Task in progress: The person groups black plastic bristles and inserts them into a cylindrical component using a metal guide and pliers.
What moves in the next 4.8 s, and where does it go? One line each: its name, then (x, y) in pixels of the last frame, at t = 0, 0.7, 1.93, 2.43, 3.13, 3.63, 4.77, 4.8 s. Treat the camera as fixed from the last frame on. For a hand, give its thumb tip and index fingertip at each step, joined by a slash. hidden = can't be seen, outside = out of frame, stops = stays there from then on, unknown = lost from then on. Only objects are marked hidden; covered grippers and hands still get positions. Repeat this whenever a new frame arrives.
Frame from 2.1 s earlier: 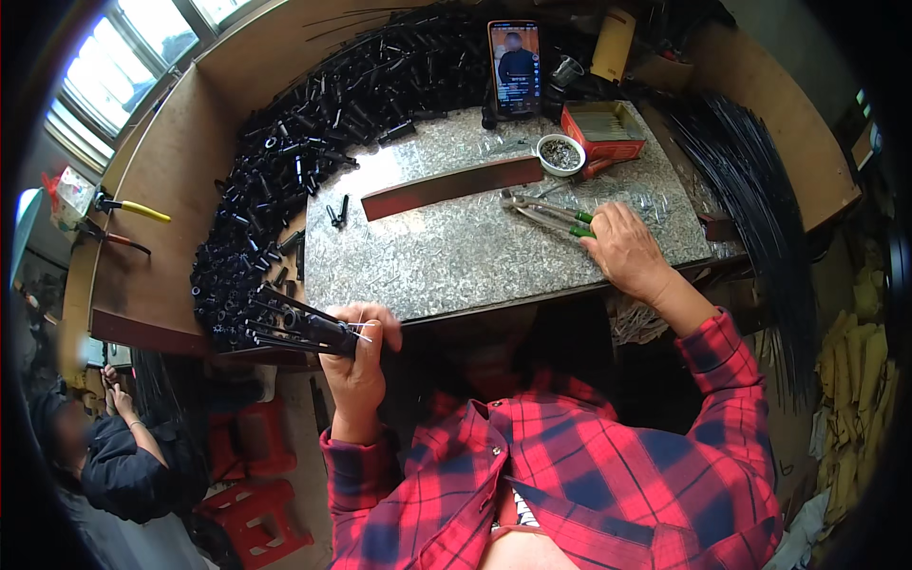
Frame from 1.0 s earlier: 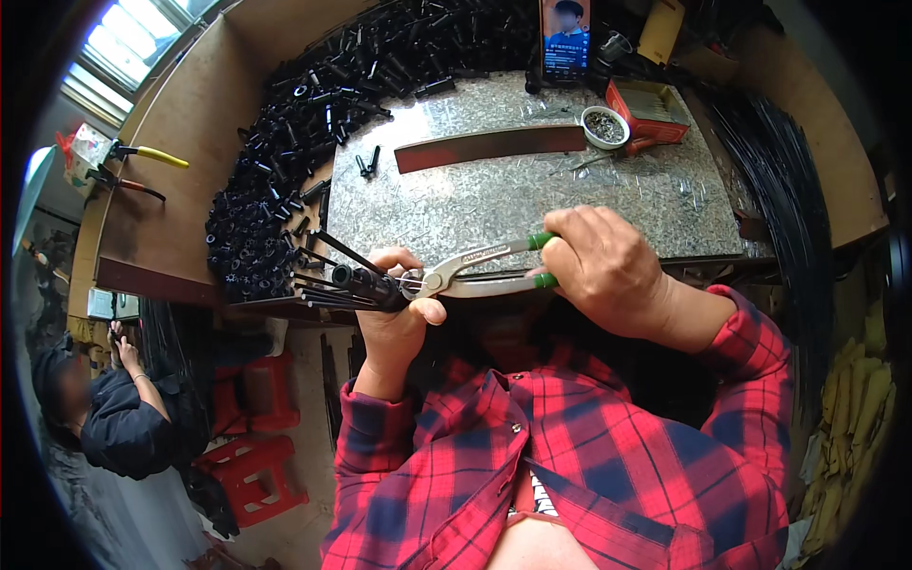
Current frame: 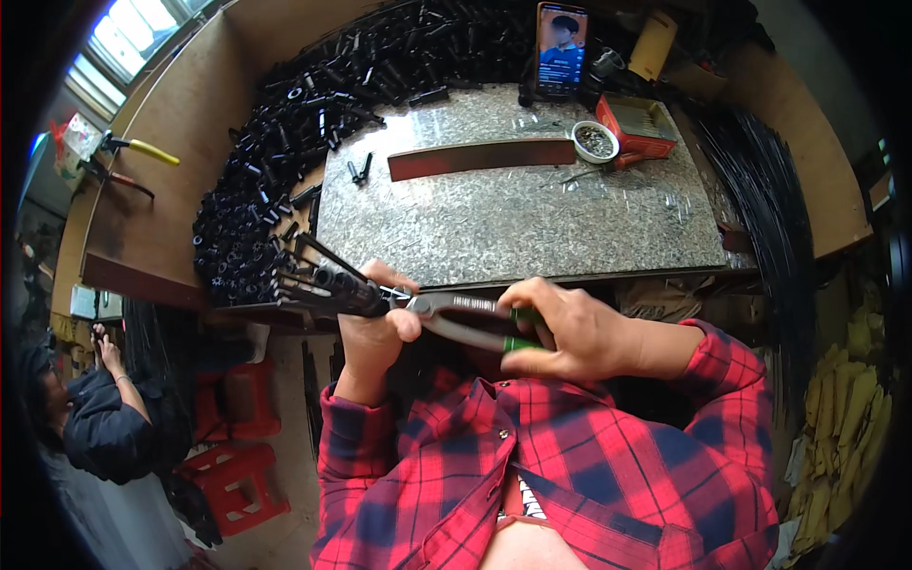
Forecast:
green-handled pliers: (482, 322) (493, 308) (519, 297) (514, 300) (514, 303) (483, 300) (457, 271) (456, 275)
bundle of black ribs with cylindrical runner: (359, 296) (379, 290) (405, 300) (391, 310) (393, 314) (359, 305) (416, 320) (417, 319)
left hand: (418, 336)/(409, 290) (437, 339)/(416, 275) (476, 344)/(419, 285) (429, 345)/(410, 293) (416, 316)/(417, 295) (341, 341)/(393, 295) (462, 317)/(449, 312) (466, 314)/(451, 311)
right hand: (514, 356)/(512, 310) (530, 343)/(510, 319) (558, 295)/(570, 271) (559, 305)/(568, 281) (558, 308)/(571, 284) (503, 320)/(524, 298) (468, 311)/(479, 260) (468, 312)/(479, 262)

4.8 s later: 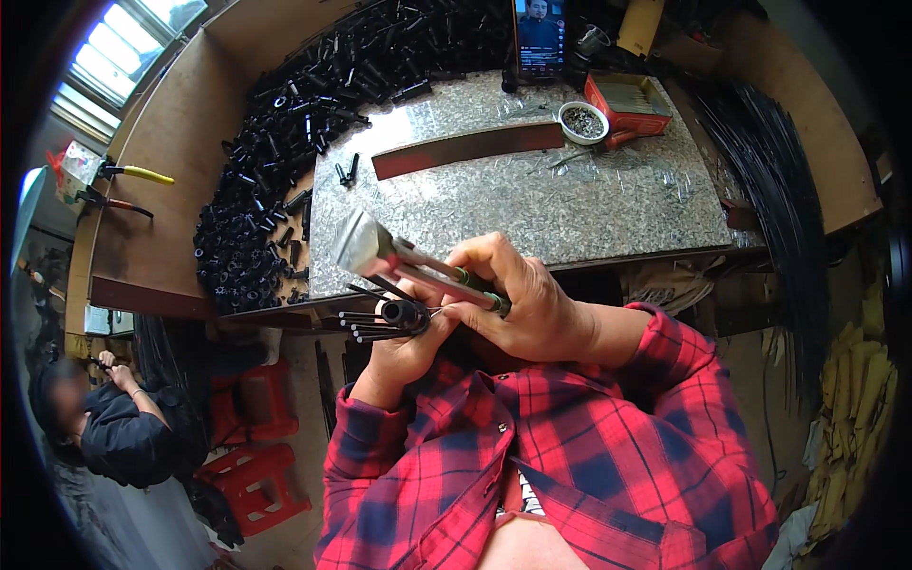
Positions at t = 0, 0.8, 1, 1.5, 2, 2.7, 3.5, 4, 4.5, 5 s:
green-handled pliers: (435, 271) (518, 241) (508, 248) (507, 256) (520, 319) (540, 341) (540, 291) (516, 309) (515, 302) (572, 112)
bundle of black ribs with cylindrical runner: (405, 316) (350, 288) (364, 286) (380, 278) (394, 313) (412, 325) (428, 301) (415, 301) (408, 303) (376, 312)
left hand: (454, 309)/(439, 306) (431, 302)/(381, 291) (445, 302)/(385, 278) (449, 292)/(398, 269) (449, 358)/(423, 294) (461, 366)/(453, 303) (486, 339)/(471, 284) (472, 347)/(445, 264) (469, 338)/(433, 269) (438, 334)/(406, 272)
right hand: (450, 307)/(455, 257) (538, 246)/(568, 226) (532, 239)/(558, 224) (550, 241)/(565, 242) (549, 352)/(556, 327) (574, 364)/(575, 354) (577, 298)/(547, 254) (530, 335)/(533, 314) (530, 309)/(524, 288) (601, 126)/(601, 119)

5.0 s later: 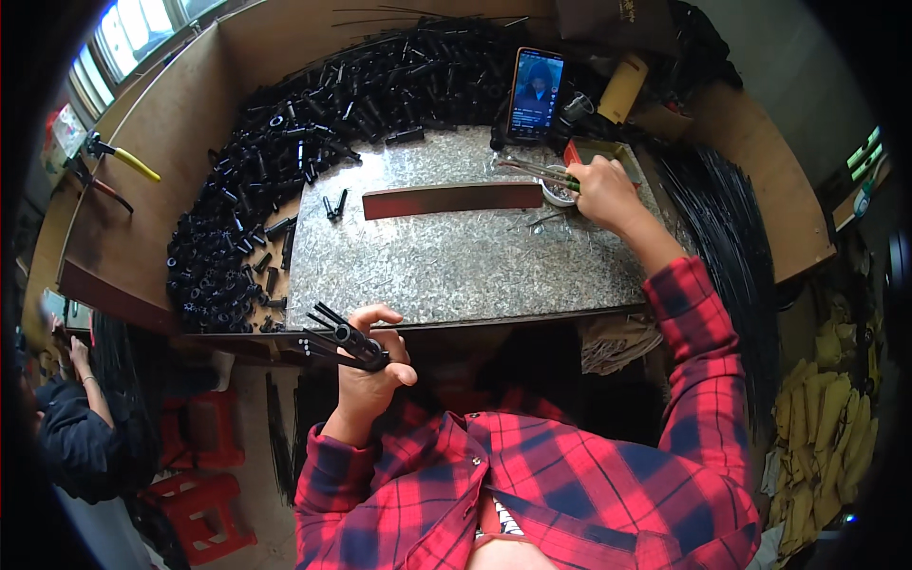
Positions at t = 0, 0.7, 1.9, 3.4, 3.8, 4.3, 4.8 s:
green-handled pliers: (550, 175) (537, 170) (457, 333) (446, 361) (453, 355) (451, 354) (461, 361)
bundle of black ribs with cylindrical runner: (362, 349) (367, 345) (399, 353) (352, 356) (357, 357) (361, 356) (367, 354)
left hand: (423, 374)/(392, 313) (429, 367)/(397, 309) (456, 380)/(411, 303) (397, 404)/(407, 336) (409, 399)/(411, 333) (421, 392)/(410, 326) (430, 385)/(405, 322)
right hand: (575, 190)/(575, 184) (556, 186)/(560, 177) (429, 360)/(430, 346) (489, 362)/(449, 324) (495, 352)/(455, 316) (505, 341)/(458, 313) (506, 359)/(460, 318)

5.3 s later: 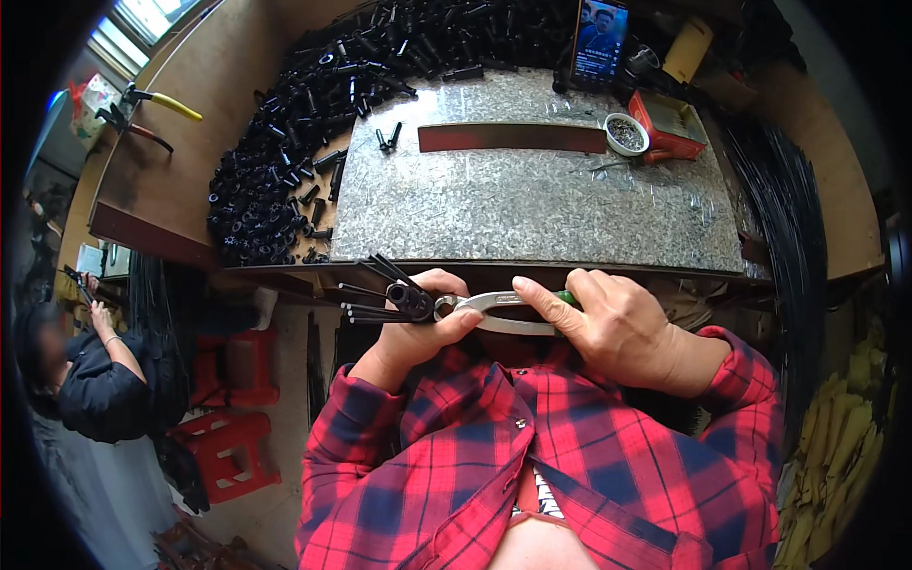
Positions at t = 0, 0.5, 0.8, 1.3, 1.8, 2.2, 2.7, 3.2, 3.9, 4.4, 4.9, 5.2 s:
green-handled pliers: (524, 312) (566, 257) (648, 208) stops
bundle of black ribs with cylindrical runner: (412, 302) (365, 288) (335, 279) (571, 311) (507, 297) (518, 296) (517, 247) (515, 246) (526, 207) (516, 222) (534, 236) (543, 233)
black cylindrical notched cap: hidden hidden hidden hidden hidden hidden hidden hidden hidden (362, 118) (474, 144) (484, 146)
left hand: (479, 318)/(464, 299) (411, 268)/(403, 274) (278, 239)/(302, 269) (355, 249)/(405, 262) (477, 266)/(437, 197) (487, 241)/(476, 211) (482, 179)/(468, 157) (520, 153)/(524, 129) (309, 160)/(307, 154) (365, 130)/(363, 106) (471, 168)/(477, 121) (477, 180)/(482, 124)
right hand: (569, 318)/(523, 277) (553, 299)/(547, 234) (552, 282)/(557, 242) (570, 333)/(577, 282) (507, 332)/(515, 316) (507, 341)/(502, 312) (498, 221)/(536, 216) (533, 183)/(532, 171) (536, 171)/(541, 160) (510, 183)/(514, 173) (525, 186)/(519, 177) (523, 189)/(522, 179)

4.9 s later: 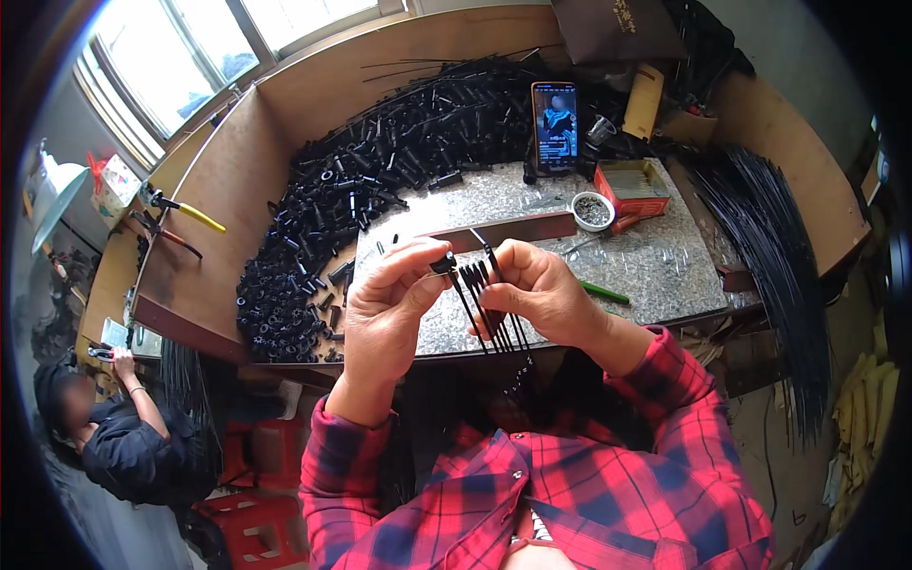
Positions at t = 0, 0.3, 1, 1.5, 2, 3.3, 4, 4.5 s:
bundle of black ribs with cylindrical runner: (497, 328) (503, 324) (497, 332) (499, 337) (496, 336) (495, 335) (453, 333) (430, 327)
black cylindrical notched cap: (440, 265) (446, 267) (449, 269) (451, 274) (455, 278) (455, 268) (406, 283) (413, 307)
left hand: (441, 283)/(440, 247) (446, 293)/(442, 252) (439, 284)/(443, 254) (436, 288)/(444, 258) (439, 291)/(455, 252) (444, 270)/(439, 215) (430, 295)/(410, 268) (441, 313)/(426, 289)
right hand: (487, 289)/(483, 281) (485, 291)/(485, 283) (478, 293)/(468, 288) (477, 303)/(468, 295) (476, 304)/(464, 308) (471, 315)/(474, 308) (443, 325)/(447, 316) (432, 328)/(425, 313)

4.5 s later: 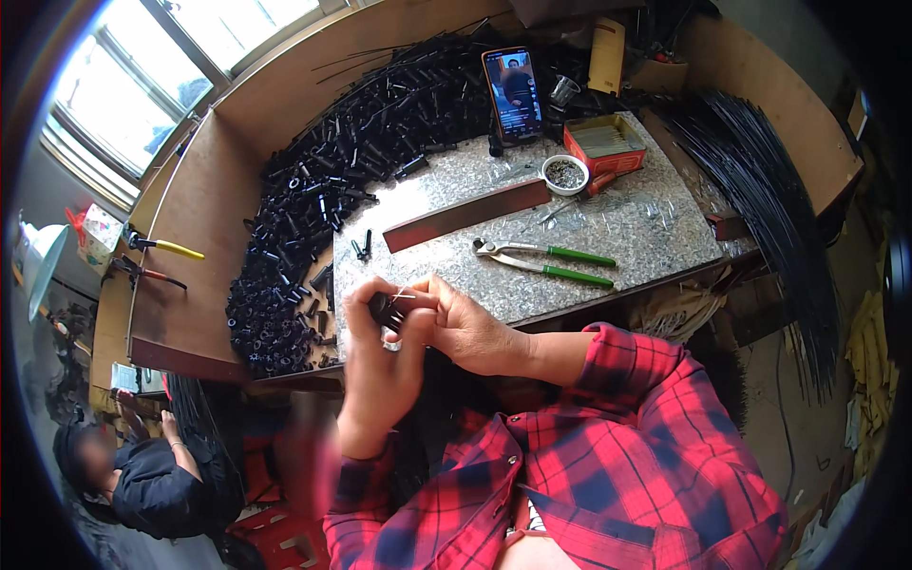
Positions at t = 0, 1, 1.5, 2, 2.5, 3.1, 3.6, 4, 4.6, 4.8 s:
green-handled pliers: (543, 261) (515, 249) (494, 286) (486, 297) (496, 350) (501, 380) (493, 358) (482, 363) (541, 166) (545, 171)
bundle of black ribs with cylindrical runner: (402, 322) (391, 339) (423, 345) (433, 343) (432, 361) (436, 369) (443, 368) (436, 366) (427, 379) (434, 381)
black cylindrical notched cap: (382, 305) (380, 333) (414, 339) (424, 339) (424, 358) (426, 366) (437, 366) (430, 365) (422, 376) (430, 378)
left hand: (408, 307)/(389, 285) (408, 316)/(403, 321) (461, 332)/(420, 313) (477, 334)/(435, 304) (470, 368)/(455, 341) (475, 396)/(460, 357) (486, 396)/(463, 341) (482, 373)/(452, 336) (469, 392)/(431, 328) (479, 400)/(434, 331)
right hand: (405, 322)/(399, 308) (548, 270)/(562, 256) (538, 281)/(549, 260) (533, 275)/(537, 260) (545, 361)/(552, 341) (551, 370)/(559, 380) (568, 350)/(522, 332) (523, 381)/(537, 354) (573, 183)/(577, 174) (569, 175)/(575, 169)

